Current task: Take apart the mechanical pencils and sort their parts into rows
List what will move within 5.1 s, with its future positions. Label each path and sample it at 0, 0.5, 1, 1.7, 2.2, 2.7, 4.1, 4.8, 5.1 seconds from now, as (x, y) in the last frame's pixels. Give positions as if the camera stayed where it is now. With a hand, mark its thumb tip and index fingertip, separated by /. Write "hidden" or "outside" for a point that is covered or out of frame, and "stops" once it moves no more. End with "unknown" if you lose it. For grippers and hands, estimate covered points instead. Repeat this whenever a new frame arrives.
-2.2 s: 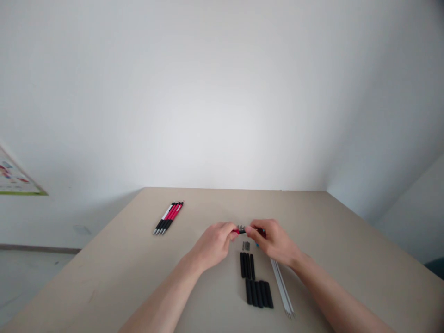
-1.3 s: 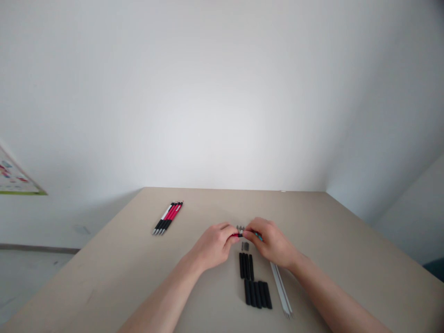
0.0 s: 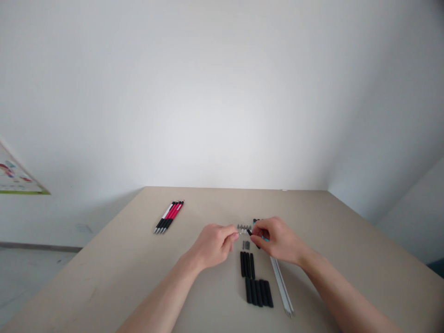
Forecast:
black plastic inner tube: (250, 233) (261, 266) (257, 266) stops
small metal spring: (242, 232) hidden hidden hidden hidden (249, 236) (250, 243) stops
left hand: (236, 235)/(234, 247) (241, 246)/(238, 258) (243, 247)/(240, 261) (242, 249)/(240, 261) (239, 243)/(236, 254) (235, 237)/(237, 246) (240, 241)/(237, 251) (239, 241)/(238, 250) (237, 237)/(238, 244)
right hand: (254, 237)/(257, 243) (262, 257)/(268, 266) (259, 256)/(261, 268) (261, 257)/(265, 269) (245, 239)/(247, 247) (255, 233)/(253, 238) (254, 241)/(250, 241) (253, 241)/(247, 240) (250, 234)/(252, 241)

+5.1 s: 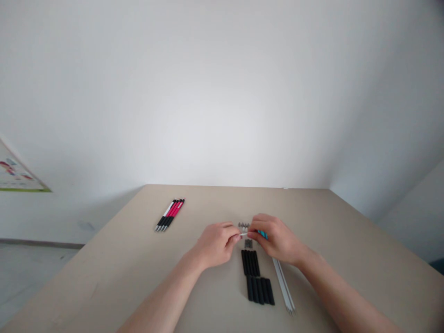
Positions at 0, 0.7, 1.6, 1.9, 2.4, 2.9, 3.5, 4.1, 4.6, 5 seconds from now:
pink pencil barrel: hidden hidden hidden hidden hidden (221, 224) (235, 227) (235, 217) (222, 219) (224, 217)
thin white refill: (243, 234) (262, 222) (291, 281) (287, 281) (285, 282) stops
left hand: (238, 235)/(240, 242) (233, 226)/(236, 231) (230, 223)/(233, 229) (230, 224)/(233, 229) (229, 224)/(233, 229) (230, 219)/(236, 218) (231, 219)/(232, 205) (234, 219)/(235, 220) (223, 212)/(223, 215) (232, 215)/(233, 226)
right hand: (251, 232)/(253, 239) (271, 224)/(271, 230) (295, 272)/(300, 281) (287, 269)/(294, 280) (279, 268)/(290, 279) (266, 249)/(279, 263) (242, 225)/(241, 229) (248, 219)/(244, 224) (251, 216)/(251, 219) (256, 212)/(255, 217)

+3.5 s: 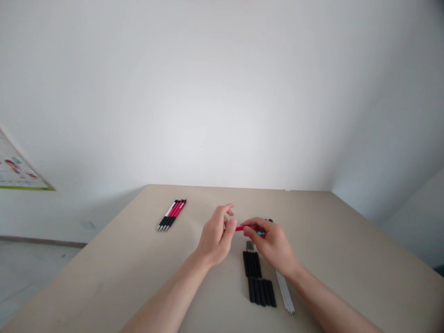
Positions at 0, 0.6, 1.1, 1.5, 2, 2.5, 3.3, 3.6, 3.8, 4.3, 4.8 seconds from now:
pink pencil barrel: (237, 228) (238, 218) (225, 220) (227, 218) (232, 223) (233, 224) (233, 224) (238, 232) (241, 228) (254, 216) (284, 230)
small white plastic piece: hidden hidden (254, 217) (256, 214) (256, 221) (256, 229) stops
left hand: (233, 220)/(234, 206) (236, 220)/(237, 221) (226, 213)/(225, 216) (233, 216)/(234, 227) (239, 221)/(241, 231) (240, 222)/(242, 232) (240, 222)/(241, 234) (248, 230)/(247, 238) (248, 231)/(244, 241) (246, 230)/(243, 240) (242, 227)/(241, 239)
right hand: (245, 226)/(243, 230) (250, 221)/(246, 225) (253, 218)/(254, 221) (258, 214)/(257, 219) (260, 221)/(257, 224) (259, 226)/(256, 227) (259, 228)/(256, 229) (249, 225)/(245, 224) (250, 222)/(248, 225) (263, 211)/(257, 211) (280, 216)/(280, 216)

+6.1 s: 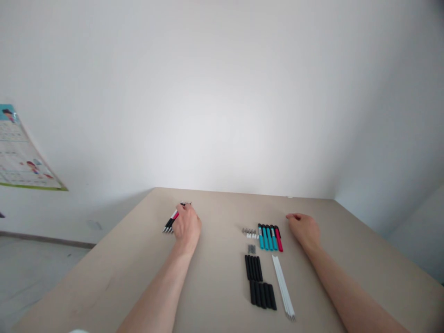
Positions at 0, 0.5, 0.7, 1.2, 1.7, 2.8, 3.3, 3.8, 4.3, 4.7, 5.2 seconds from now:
pink and black mechanical pencil: (184, 209) (185, 208) (184, 208) (225, 205) (225, 217) (238, 231) (239, 232) (236, 233) (233, 231) (235, 233) (237, 228)
silver metal cone tip: hidden hidden hidden (242, 235) hidden hidden (247, 231) (247, 232) (244, 229) (245, 232) (238, 225)
black rubber grip sleeve: hidden hidden hidden (236, 223) (246, 227) (246, 232) (244, 231) (243, 232) (238, 229) (241, 232) (249, 224)
left hand: (192, 212)/(191, 210) (178, 216)/(181, 215) (178, 217)/(182, 217) (230, 214)/(232, 216) (240, 223)/(236, 230) (245, 236)/(247, 236) (240, 234)/(246, 237) (242, 236)/(246, 237) (242, 235)/(242, 231) (241, 235)/(244, 235) (238, 231)/(241, 234)

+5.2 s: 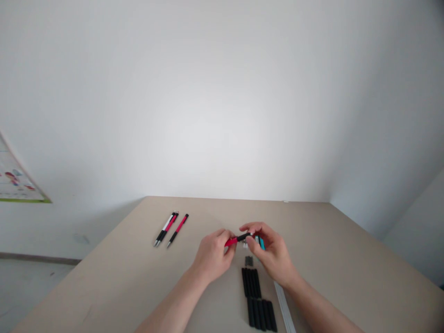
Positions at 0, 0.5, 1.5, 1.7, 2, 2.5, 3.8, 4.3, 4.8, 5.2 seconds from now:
pink and black mechanical pencil: (231, 241) (278, 242) (276, 242) (277, 242) (277, 242) (276, 241) (236, 241) (239, 246) (226, 239) (216, 229)
silver metal cone tip: (233, 235) (227, 229) (233, 238) (236, 243) (233, 244) (236, 240) hidden hidden (236, 240) (236, 240)
black rubber grip sleeve: (243, 237) (275, 221) (273, 220) (272, 220) (273, 220) (273, 220) (245, 241) (254, 247) (255, 239) (246, 246)
left hand: (233, 243)/(236, 245) (225, 230)/(230, 241) (232, 238)/(237, 239) (234, 244)/(238, 244) (233, 247)/(236, 247) (234, 244)/(240, 248) (237, 241)/(240, 242) (238, 248)/(237, 254) (227, 239)/(226, 246) (219, 229)/(218, 239)
right hand: (249, 236)/(249, 235) (274, 214)/(273, 216) (271, 215)/(272, 217) (270, 215)/(271, 217) (271, 216)/(272, 218) (271, 215)/(272, 218) (245, 243)/(245, 246) (244, 244)/(250, 263) (250, 237)/(246, 237) (247, 238)/(243, 241)

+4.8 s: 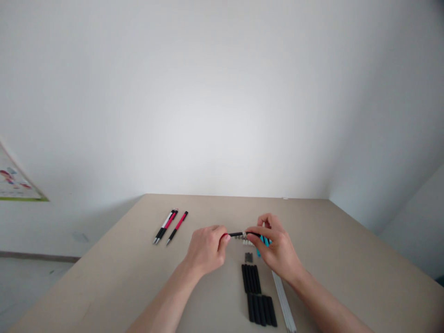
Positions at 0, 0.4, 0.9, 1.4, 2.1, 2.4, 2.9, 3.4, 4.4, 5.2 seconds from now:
pink and black mechanical pencil: (226, 236) (216, 226) (217, 228) (217, 227) (217, 227) (226, 235) (233, 240) (232, 245) (233, 240) (232, 240)
black rubber grip sleeve: (255, 235) (246, 243) (238, 303) (242, 305) (246, 309) (246, 305) stops
left hand: (227, 235)/(226, 242) (218, 226)/(217, 236) (218, 227)/(219, 236) (218, 226)/(218, 235) (219, 227)/(219, 235) (229, 236)/(232, 239) (234, 240)/(236, 245) (226, 248)/(232, 253) (233, 240)/(238, 246) (235, 243)/(236, 248)
right hand: (250, 234)/(246, 233) (247, 234)/(243, 237) (247, 293)/(233, 305) (247, 298)/(236, 310) (249, 292)/(242, 303) (241, 243)/(246, 254) (244, 234)/(253, 255) (243, 238)/(252, 257) (246, 236)/(250, 250) (247, 239)/(248, 243)

